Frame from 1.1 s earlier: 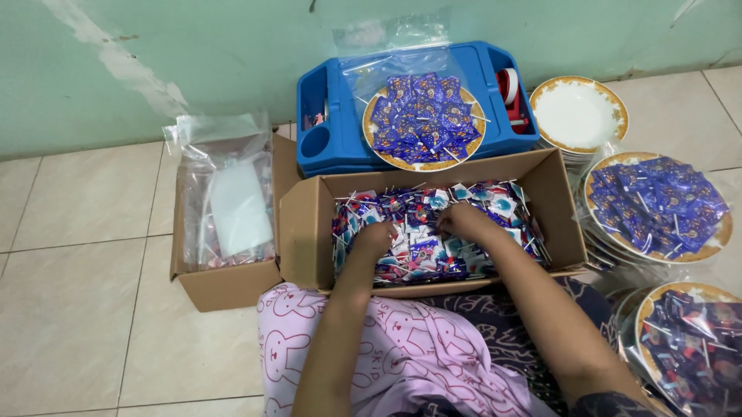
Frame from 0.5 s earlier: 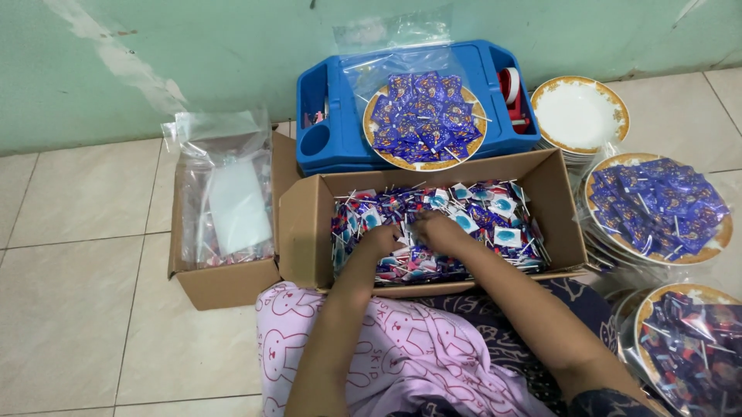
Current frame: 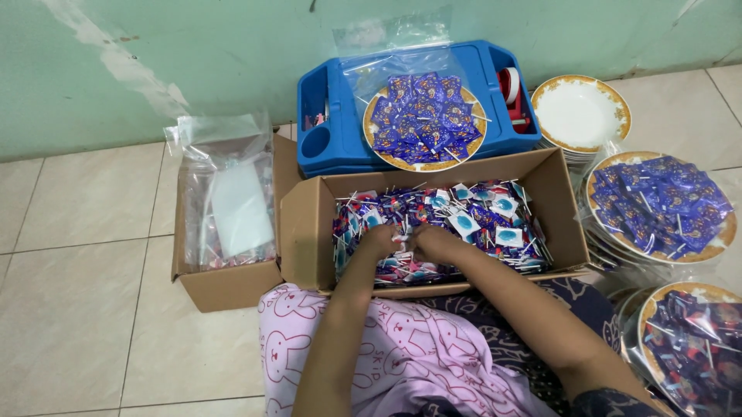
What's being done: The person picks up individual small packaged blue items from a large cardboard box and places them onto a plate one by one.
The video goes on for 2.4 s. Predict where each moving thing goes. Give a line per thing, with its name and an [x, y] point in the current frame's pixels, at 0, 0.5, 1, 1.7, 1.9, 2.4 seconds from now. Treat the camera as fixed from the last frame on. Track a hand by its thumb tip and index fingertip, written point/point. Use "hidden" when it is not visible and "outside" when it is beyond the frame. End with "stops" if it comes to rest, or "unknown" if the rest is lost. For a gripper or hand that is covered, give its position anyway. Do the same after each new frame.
blue wrapped lollipop: hidden hidden [437, 197] [420, 179] [432, 159] [423, 151]
red lollipop in white-backed wrapper: hidden [386, 203] [393, 206] [368, 209] [368, 208] hidden
left hand: [402, 245]/[397, 239] [389, 203]/[386, 202] [395, 210]/[388, 204] [386, 220]/[390, 212] [380, 228]/[384, 224] [380, 236]/[380, 235]
right hand: [414, 257]/[413, 253] [427, 217]/[426, 211] [461, 211]/[454, 201] [454, 180]/[454, 179] [462, 163]/[463, 164] [434, 155]/[440, 152]

